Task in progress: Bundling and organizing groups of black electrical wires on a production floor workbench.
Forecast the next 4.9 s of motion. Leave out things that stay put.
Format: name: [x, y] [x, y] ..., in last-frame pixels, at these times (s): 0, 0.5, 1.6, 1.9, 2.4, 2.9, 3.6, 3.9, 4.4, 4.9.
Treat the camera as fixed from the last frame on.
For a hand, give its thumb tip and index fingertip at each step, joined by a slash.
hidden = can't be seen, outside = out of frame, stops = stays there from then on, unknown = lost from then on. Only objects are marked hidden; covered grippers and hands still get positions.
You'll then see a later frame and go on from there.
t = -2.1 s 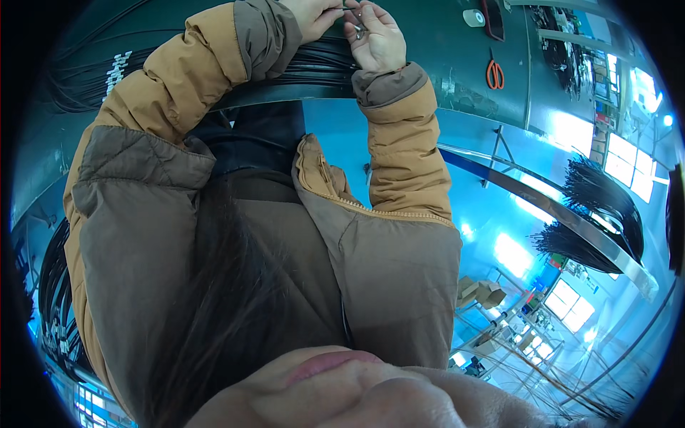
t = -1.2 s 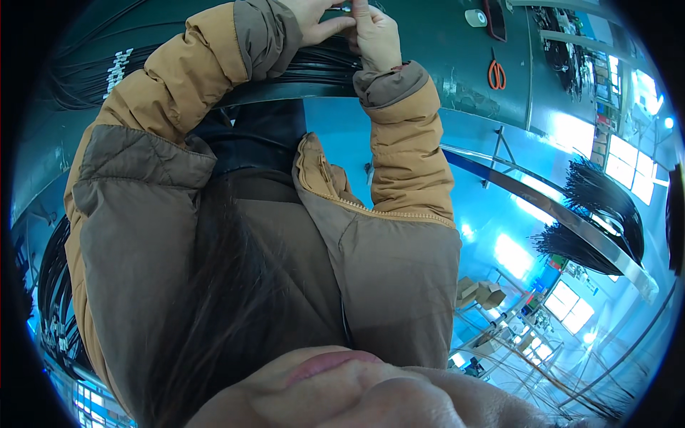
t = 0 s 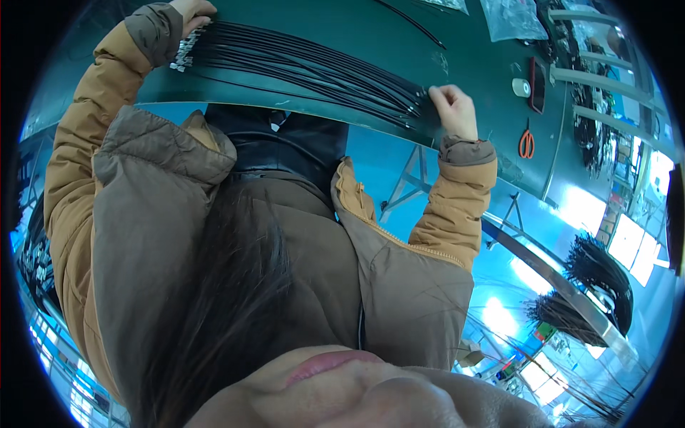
single black wire: [401, 14] [418, 25] [435, 57] [433, 59] [426, 60] [425, 56] [422, 50] [342, 16] [430, 60] [424, 59]
left hand: [203, 18]/[212, 11] [382, 20]/[398, 12] [415, 49]/[421, 46] [412, 50]/[420, 48] [404, 50]/[412, 48] [406, 50]/[411, 46] [409, 46]/[414, 41] [318, 10]/[320, 6] [416, 55]/[421, 49] [417, 54]/[417, 51]
right hand: [434, 90]/[436, 95] [462, 63]/[459, 58] [463, 71]/[447, 71] [454, 74]/[449, 68] [441, 67]/[437, 64] [435, 62]/[433, 62] [444, 62]/[439, 65] [440, 62]/[436, 66] [452, 65]/[446, 59] [450, 69]/[454, 65]

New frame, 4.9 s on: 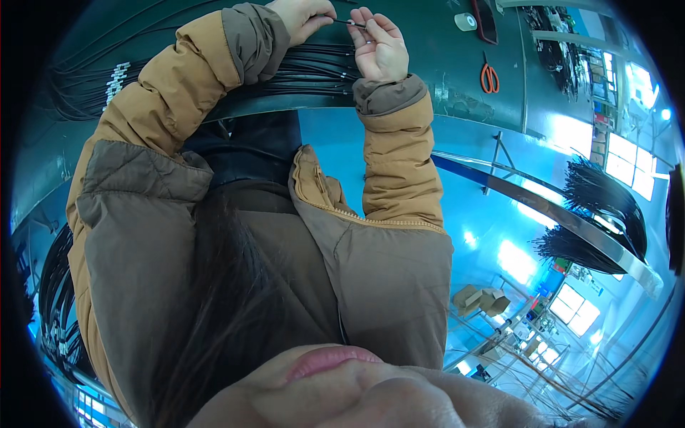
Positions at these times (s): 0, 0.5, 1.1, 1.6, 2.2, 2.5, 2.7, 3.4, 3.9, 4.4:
single black wire: [339, 20] [339, 19] [340, 22] [337, 19] [339, 13] [207, 24] [191, 39] [199, 47] hidden hidden
left hand: [330, 18]/[330, 15] [327, 20]/[330, 13] [325, 24]/[329, 19] [322, 19]/[324, 14] [323, 15]/[321, 10] [164, 34]/[163, 31] [140, 53]/[139, 50] [125, 65]/[135, 59] [180, 26]/[183, 17] [226, 18]/[229, 7]
right hand: [373, 21]/[376, 16] [370, 15]/[378, 16] [357, 14]/[363, 14] [357, 18]/[355, 22] [367, 16]/[363, 22] [360, 27]/[364, 32] [362, 31]/[366, 35] outside outside outside

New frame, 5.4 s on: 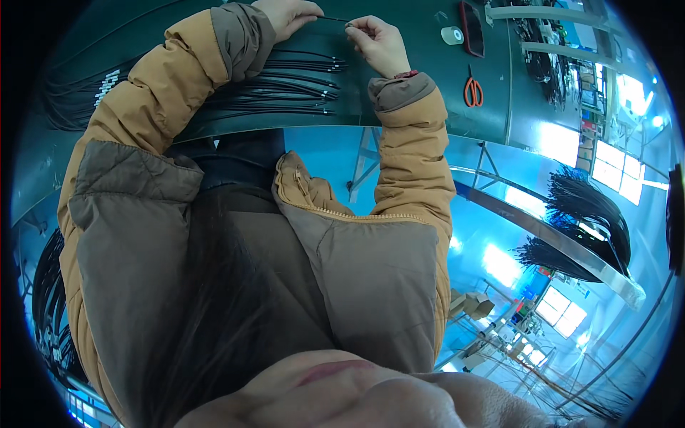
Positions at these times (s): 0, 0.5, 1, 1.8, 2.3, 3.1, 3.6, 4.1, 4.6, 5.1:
single black wire: [329, 18] [325, 26] [324, 27] stops
handful of small metal sleeves: hidden hidden hidden hidden hidden [345, 39] [350, 60] hidden hidden hidden
left hand: [310, 19]/[316, 14] [306, 25]/[312, 19] [305, 25]/[313, 20] [293, 31]/[304, 21] [313, 31]/[320, 22] [312, 23]/[311, 20] [311, 24]/[311, 21] [312, 30]/[309, 29] [308, 35]/[309, 32] [312, 30]/[314, 24]
right hand: [347, 31]/[347, 29] [344, 34]/[347, 28] [346, 34]/[348, 31] [341, 32]/[334, 41] [321, 27]/[311, 41] [350, 32]/[339, 26] [349, 34]/[343, 31] [348, 30]/[343, 32] [334, 25]/[331, 34] [337, 29]/[335, 36]

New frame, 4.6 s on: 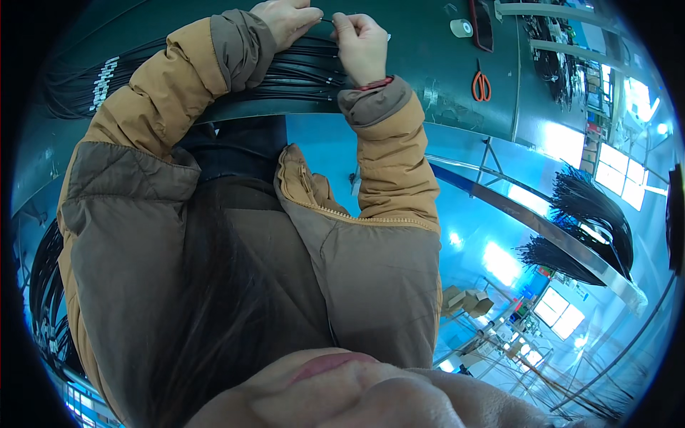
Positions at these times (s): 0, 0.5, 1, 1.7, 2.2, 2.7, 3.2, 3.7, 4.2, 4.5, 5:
single black wire: [326, 20] [326, 17] [180, 25] [207, 31] [207, 31] hidden hidden hidden hidden hidden hidden
handful of small metal sleeves: hidden hidden hidden hidden [370, 40] [368, 36] hidden hidden hidden [353, 33] [359, 39]
left hand: [312, 21]/[314, 18] [317, 16]/[319, 10] [137, 39]/[138, 34] outside [241, 0]/outside [320, 17]/[317, 16] [312, 21]/[315, 21] [311, 24]/[316, 21] [327, 25]/[332, 19] [325, 14]/[324, 11] [322, 15]/[319, 12]
right hand: [340, 12]/[336, 21] [343, 15]/[340, 23] [332, 24]/[337, 29] [376, 37]/[370, 35] [365, 36]/[362, 27] [372, 20]/[367, 14] [356, 22]/[349, 20] [351, 22]/[349, 19] [337, 12]/[332, 20] [362, 20]/[354, 14] [362, 18]/[358, 10]

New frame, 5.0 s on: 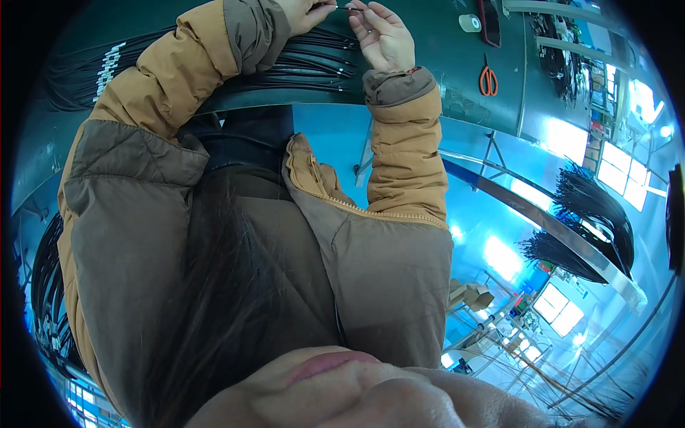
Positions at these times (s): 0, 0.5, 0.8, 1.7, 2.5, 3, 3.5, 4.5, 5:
single black wire: [341, 7] [340, 14] [336, 18] [339, 7] [330, 3] [335, 2] [254, 15] [205, 21] [201, 23]
left hand: [333, 5]/[330, 3] [330, 10]/[330, 8] [320, 20]/[325, 18] [341, 9]/[343, 2] [325, 2]/outside [318, 1]/outside outside [127, 37]/[130, 32] [128, 38]/[129, 36]
right hand: [373, 10]/[369, 2] [367, 12]/[363, 0] [361, 17]/[353, 6] outside outside/[346, 6] outside/[356, 4] [377, 18]/[376, 25] [385, 20]/[397, 21] [415, 17]/[426, 24]

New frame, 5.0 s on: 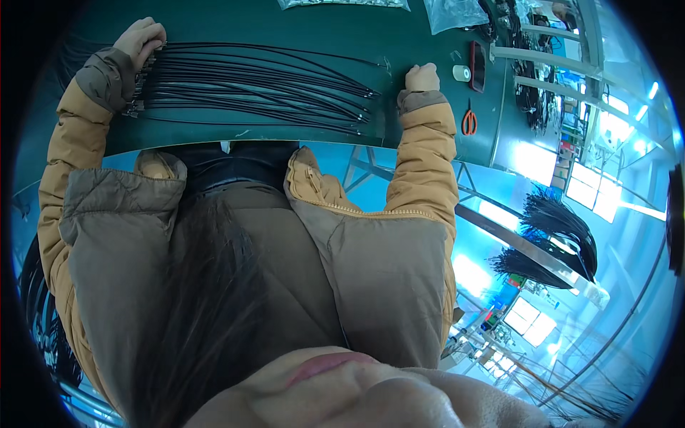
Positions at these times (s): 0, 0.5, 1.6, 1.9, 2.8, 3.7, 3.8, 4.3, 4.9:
bundle of black wires with metal sleeves: [203, 81] [195, 69] [198, 51] [207, 40] [260, 63] [232, 45] [229, 43] [240, 60] [248, 71]
roll of clear tape: [461, 73] [461, 73] [461, 73] [461, 73] [461, 73] [314, 121] [282, 114] [252, 111] [258, 126]
left hand: [156, 40]/[158, 38] [135, 60]/[133, 52] [145, 77]/[149, 55] [148, 72]/[145, 58] [243, 81]/[261, 40] [238, 64]/[243, 53] [237, 64]/[241, 54] [234, 89]/[250, 67] [234, 90]/[243, 71]
right hand: [414, 65]/[422, 71] outside [201, 77]/[209, 56] [207, 67]/[220, 52] [254, 64]/[264, 47] [311, 94]/[301, 97] [278, 92]/[267, 97] [246, 96]/[240, 92] [266, 93]/[247, 111]

